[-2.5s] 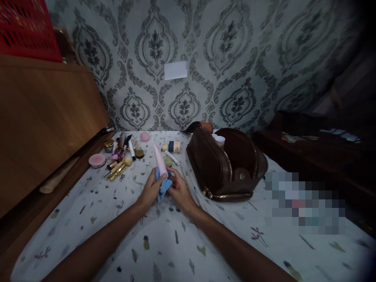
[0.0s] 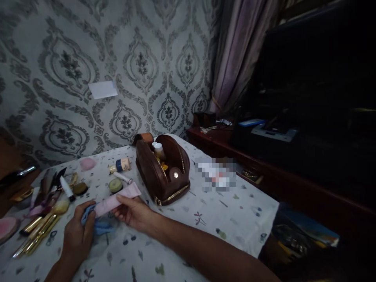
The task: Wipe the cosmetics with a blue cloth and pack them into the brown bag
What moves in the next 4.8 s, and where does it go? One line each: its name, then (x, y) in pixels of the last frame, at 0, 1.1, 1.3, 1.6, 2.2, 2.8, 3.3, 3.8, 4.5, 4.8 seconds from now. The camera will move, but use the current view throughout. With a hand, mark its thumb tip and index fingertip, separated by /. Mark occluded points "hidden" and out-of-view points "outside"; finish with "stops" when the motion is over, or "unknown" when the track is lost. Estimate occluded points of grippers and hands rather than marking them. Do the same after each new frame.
pink cosmetic tube: (116, 201) (100, 218) (100, 217) (106, 209) (120, 195) (147, 169) (137, 181) (151, 165) (179, 138) (173, 145)
blue cloth: (98, 222) (88, 225) (86, 225) (90, 216) (109, 234) (112, 235) (118, 187) (129, 185) (156, 149) (156, 150)
right hand: (114, 195)/(115, 202) (94, 235)/(99, 209) (94, 237)/(98, 209) (99, 226)/(103, 201) (115, 191)/(124, 170) (159, 154)/(163, 138) (135, 191)/(136, 179) (161, 151)/(171, 146) (183, 136)/(184, 128) (173, 144)/(171, 139)

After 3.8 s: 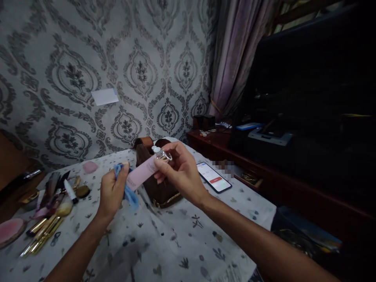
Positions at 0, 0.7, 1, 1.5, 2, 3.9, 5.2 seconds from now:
pink cosmetic tube: (146, 170) (174, 143) (170, 149) (162, 152) (162, 154) stops
blue cloth: (128, 189) (155, 153) (155, 154) (154, 158) (152, 155) (148, 151) (154, 153)
left hand: (126, 165)/(120, 185) (155, 147)/(157, 148) (156, 148)/(159, 147) (154, 147)/(157, 147) (154, 148)/(158, 150) (147, 144)/(150, 142) (154, 151)/(159, 144)
right hand: (154, 158)/(165, 153) (178, 142)/(179, 135) (170, 149)/(168, 144) (164, 152)/(159, 147) (163, 151)/(160, 149) (162, 149)/(161, 148) (160, 148)/(162, 147)

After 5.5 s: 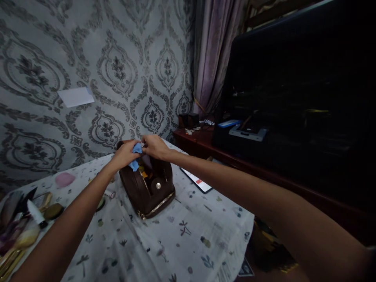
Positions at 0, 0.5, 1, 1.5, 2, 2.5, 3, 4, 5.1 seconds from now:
pink cosmetic tube: (146, 158) (139, 146) (139, 140) (160, 136) (151, 155) (149, 158) (152, 157) (151, 158) (149, 157)
blue cloth: (136, 157) (126, 151) (123, 147) (139, 157) (141, 161) (140, 161) (143, 159) (142, 160) hidden
left hand: (141, 154)/(142, 147) (134, 142)/(129, 143) (130, 135)/(127, 138) (143, 153)/(141, 154) (138, 155)/(147, 149) (138, 154)/(148, 146) (149, 160)/(148, 156) (146, 158)/(148, 152) unknown
right hand: (144, 149)/(142, 144) (147, 150)/(144, 145) (148, 148)/(147, 143) (164, 131)/(167, 136) (149, 152)/(152, 153) (146, 154)/(146, 153) (150, 154)/(152, 153) (150, 154)/(150, 151) (111, 228)/(103, 228)

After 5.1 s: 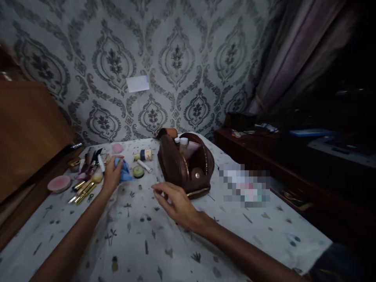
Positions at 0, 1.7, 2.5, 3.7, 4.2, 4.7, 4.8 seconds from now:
blue cloth: hidden (113, 166) (114, 169) (101, 165) (100, 169) (98, 175) (97, 177)
metallic rose tube: (89, 159) (89, 159) (119, 156) (117, 160) stops
right hand: (158, 193)/(151, 190) (149, 152)/(154, 148) (143, 175)/(146, 167) (139, 184)/(134, 180) (138, 185)/(134, 181) (138, 186)/(135, 184) (137, 187)/(134, 185)

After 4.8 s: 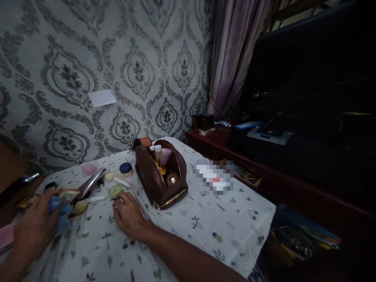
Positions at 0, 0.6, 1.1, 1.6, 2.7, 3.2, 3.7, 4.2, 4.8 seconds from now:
blue cloth: (60, 212) (100, 223) (101, 222) (82, 225) (102, 226) (92, 228) (96, 218) (96, 221) (102, 221)
square gold compact with black circle: (69, 194) (110, 211) (111, 210) (106, 211) (109, 213) (103, 214) (109, 214) (108, 214) (113, 203)
left hand: (59, 201)/(61, 192) (104, 216)/(106, 213) (105, 209)/(108, 205) (79, 206)/(84, 199) (104, 202)/(107, 193) (98, 203)/(98, 208) (96, 200)/(98, 199) (96, 200)/(98, 205) (98, 199)/(101, 207)
right hand: (114, 210)/(111, 208) (114, 203)/(109, 205) (109, 212)/(108, 200) (109, 209)/(112, 196) (106, 211)/(105, 200) (105, 220)/(104, 204) (110, 216)/(109, 206) (110, 215)/(109, 208) (117, 200)/(121, 197)

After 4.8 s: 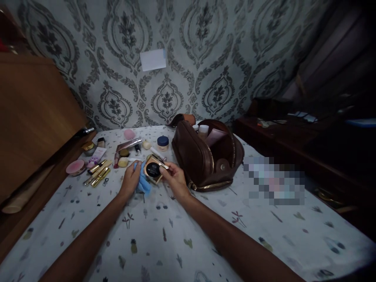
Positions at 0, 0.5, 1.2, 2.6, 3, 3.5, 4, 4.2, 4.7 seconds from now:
blue cloth: (143, 180) (143, 180) (146, 178) (148, 178) (146, 176) (153, 178) (148, 177) stops
square gold compact with black circle: (154, 169) (156, 173) (161, 164) (160, 167) (156, 168) (161, 168) (160, 168) (158, 169) (158, 173)
left hand: (141, 161)/(142, 168) (143, 160)/(144, 162) (151, 169)/(148, 168) (145, 170)/(152, 165) (144, 165)/(147, 159) (151, 175)/(157, 163) (144, 167)/(149, 157) (144, 165)/(150, 156) (145, 168)/(151, 158)
right hand: (160, 168)/(160, 166) (156, 171)/(156, 165) (170, 159)/(163, 160) (168, 160)/(164, 160) (163, 163)/(161, 164) (164, 166)/(165, 161) (163, 167)/(161, 164) (164, 162)/(155, 165) (163, 160)/(154, 165)

